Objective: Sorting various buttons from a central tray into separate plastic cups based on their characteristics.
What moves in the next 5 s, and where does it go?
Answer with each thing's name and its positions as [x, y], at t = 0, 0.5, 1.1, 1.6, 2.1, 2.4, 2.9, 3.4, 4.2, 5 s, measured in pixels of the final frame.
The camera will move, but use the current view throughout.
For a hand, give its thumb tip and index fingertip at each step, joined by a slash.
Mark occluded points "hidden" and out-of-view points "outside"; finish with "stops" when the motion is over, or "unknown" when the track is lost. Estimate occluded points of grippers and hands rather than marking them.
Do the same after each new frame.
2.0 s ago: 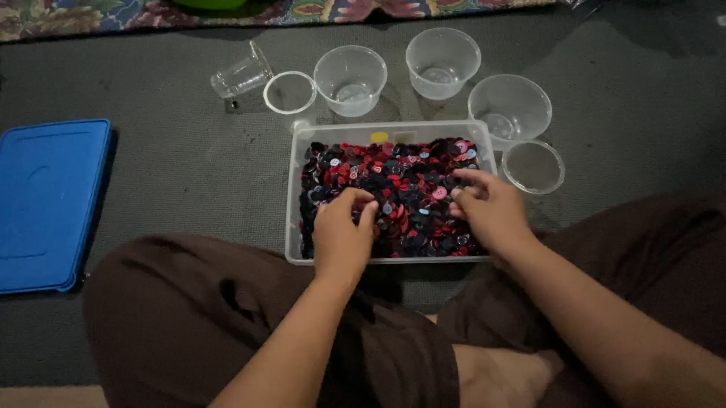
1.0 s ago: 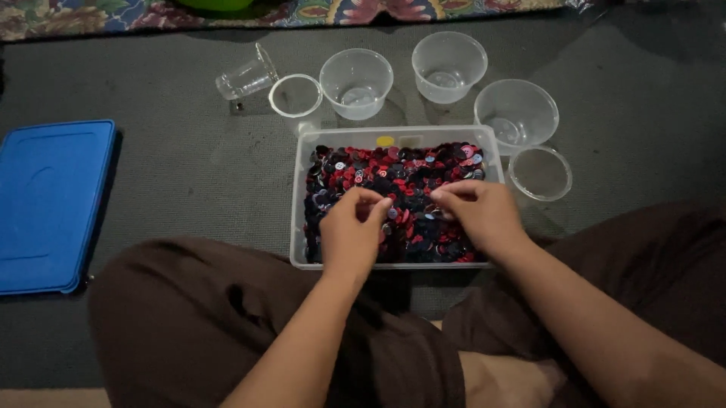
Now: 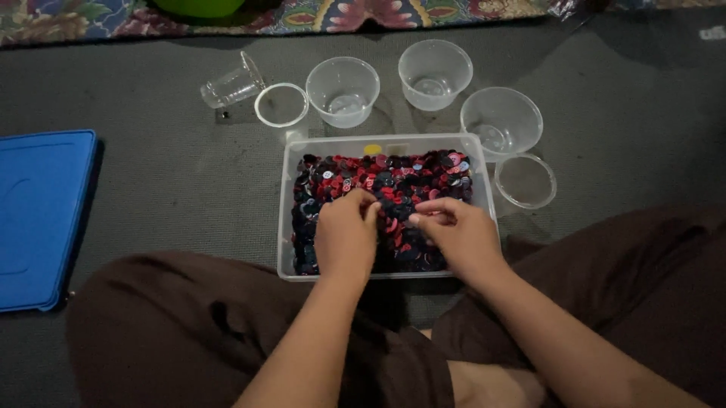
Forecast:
dark blue button: hidden hidden hidden [503, 105] [487, 142] stops
left hand: [377, 210]/[374, 211] [396, 195]/[398, 194] [453, 148]/[448, 149] [487, 113]/[488, 112] [473, 128]/[472, 130] [398, 175]/[388, 169] [390, 220]/[390, 219] [381, 217]/[379, 213] [389, 212]/[386, 200] [394, 218]/[394, 205]
right hand: [413, 223]/[416, 212] [438, 176]/[437, 162] [508, 126]/[504, 123] [419, 225]/[418, 220] [410, 259]/[401, 217] [415, 240]/[407, 223] [413, 238]/[406, 222] [415, 231]/[417, 226] [432, 216]/[429, 207] [431, 184]/[426, 188]

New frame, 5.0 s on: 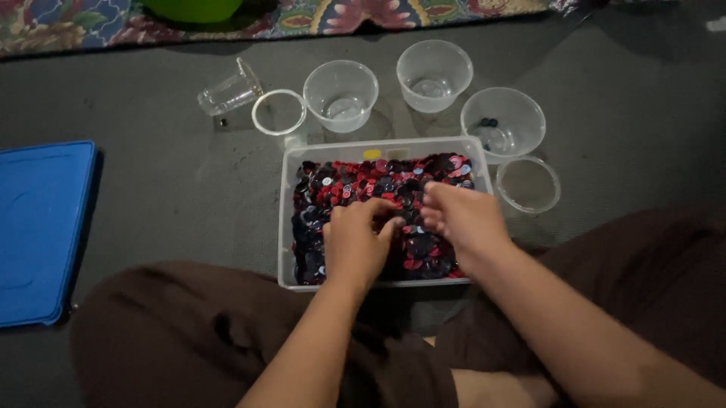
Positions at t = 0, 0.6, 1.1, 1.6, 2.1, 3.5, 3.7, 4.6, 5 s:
dark blue button: hidden [479, 140] [494, 141] stops
left hand: [395, 226]/[395, 212] [400, 212]/[399, 213] [405, 207]/[404, 204] [390, 222]/[396, 211] [382, 230]/[380, 217] [398, 220]/[393, 216] [397, 220]/[392, 219] [396, 215]/[397, 209] [383, 223]/[380, 218]
right hand: [432, 190]/[427, 194] [492, 133]/[478, 136] [403, 223]/[408, 204] [419, 220]/[423, 219] [434, 237]/[423, 229] [483, 132]/[472, 145] [492, 138]/[480, 149] [410, 208]/[409, 205] [421, 204]/[418, 206]

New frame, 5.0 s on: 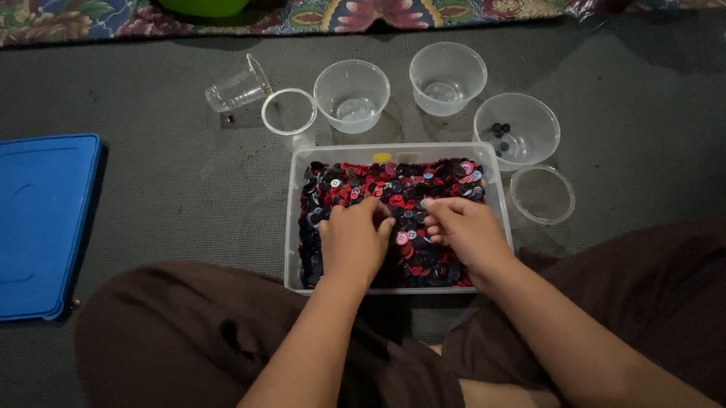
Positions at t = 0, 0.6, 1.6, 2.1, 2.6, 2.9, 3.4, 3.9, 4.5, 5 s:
left hand: [389, 225]/[386, 220] [391, 216]/[388, 204] [383, 235]/[381, 226] [406, 216]/[408, 212] [393, 214]/[387, 206] [393, 225]/[345, 192] [402, 208]/[380, 195] [372, 227]/[386, 217] [380, 201]/[384, 193] [387, 222]/[380, 219]
right hand: [429, 207]/[426, 209] [472, 158]/[463, 163] [445, 166]/[439, 180] [503, 135]/[488, 145] [411, 223]/[413, 214] [400, 234]/[430, 189] [412, 228]/[419, 195] [436, 233]/[431, 207] [428, 226]/[432, 220] [428, 227]/[428, 222]

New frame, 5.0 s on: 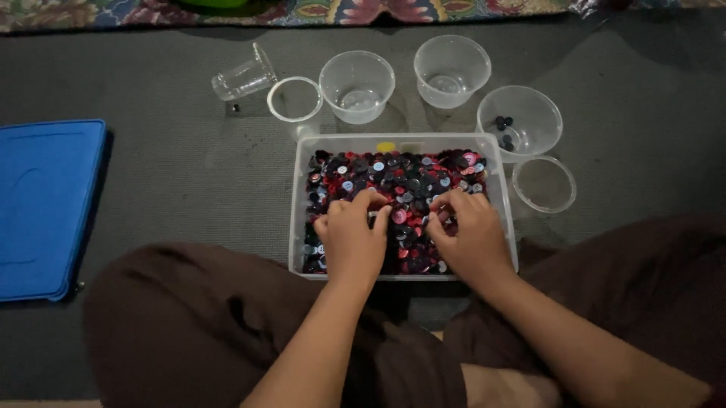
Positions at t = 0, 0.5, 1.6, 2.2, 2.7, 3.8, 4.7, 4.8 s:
clear round plastic cup: [451, 71] [451, 71] [451, 71] [451, 71] [451, 71] [461, 60] [446, 86] [447, 88]
left hand: [391, 211]/[384, 208] [394, 215]/[391, 213] [392, 214]/[388, 213] [400, 214]/[399, 205] [402, 215]/[400, 204] [459, 100]/[430, 113] [460, 112]/[431, 137] [455, 112]/[431, 136]
right hand: [432, 217]/[433, 212] [417, 215]/[411, 205] [422, 209]/[428, 210] [413, 218]/[411, 200] [413, 215]/[406, 205] [441, 167]/[438, 167] [449, 161]/[450, 162] [450, 163]/[449, 163]

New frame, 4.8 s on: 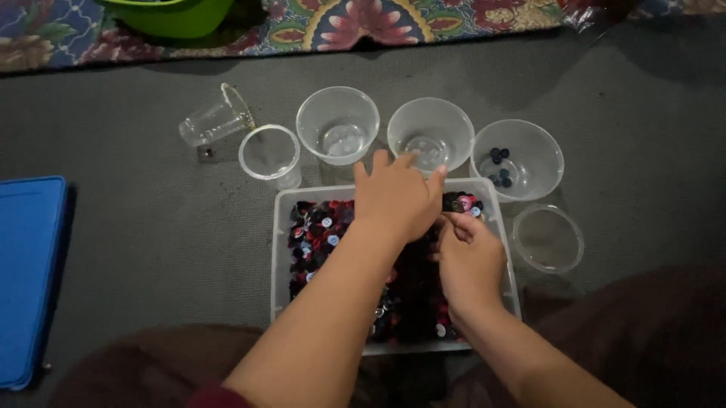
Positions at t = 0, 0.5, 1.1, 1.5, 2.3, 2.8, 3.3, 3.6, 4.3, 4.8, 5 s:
pair of small red buttons: hidden [427, 171] [421, 149] stops
left hand: [440, 171]/[416, 189] [375, 252]/[371, 239] [381, 271]/[365, 252] [382, 282]/[378, 274] [361, 278]/[358, 278] [376, 274]/[373, 270] [405, 272]/[400, 264] [422, 252]/[425, 242] [410, 231]/[411, 227] [412, 230]/[410, 225] [412, 227]/[408, 222]
right hand: [439, 219]/[437, 215] [436, 173]/[435, 175] [412, 206]/[412, 207] [399, 297]/[397, 287] [440, 252]/[442, 243] [438, 258]/[444, 245] [441, 249]/[443, 242] [435, 249]/[431, 244] [480, 173]/[474, 179] [489, 180]/[489, 176] [430, 217]/[426, 216]

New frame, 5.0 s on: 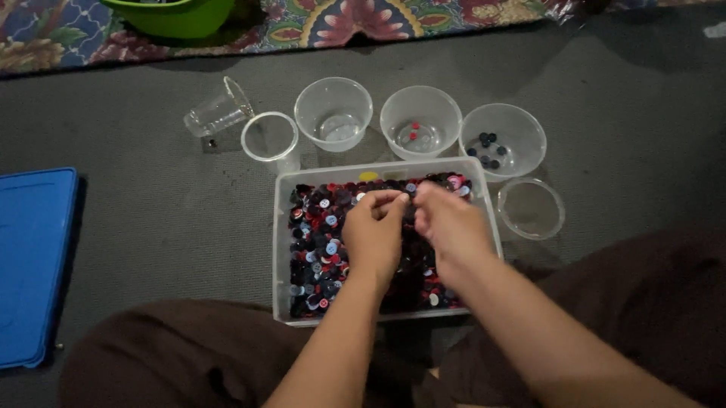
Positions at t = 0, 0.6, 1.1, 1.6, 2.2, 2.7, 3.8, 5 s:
small red button: hidden hidden hidden hidden hidden hidden [429, 139] [402, 140]
left hand: [404, 202]/[401, 199] [413, 213]/[410, 209] [416, 225]/[410, 214] [410, 248]/[407, 246] [408, 247]/[411, 240] [379, 249]/[368, 225] [398, 224]/[396, 222] [379, 244]/[370, 221]
right hand: [421, 192]/[418, 191] [466, 173]/[453, 183] [473, 157]/[475, 154] [420, 248]/[421, 236] [414, 245]/[408, 236] [431, 227]/[431, 225] [437, 137]/[437, 140] [410, 251]/[406, 233]

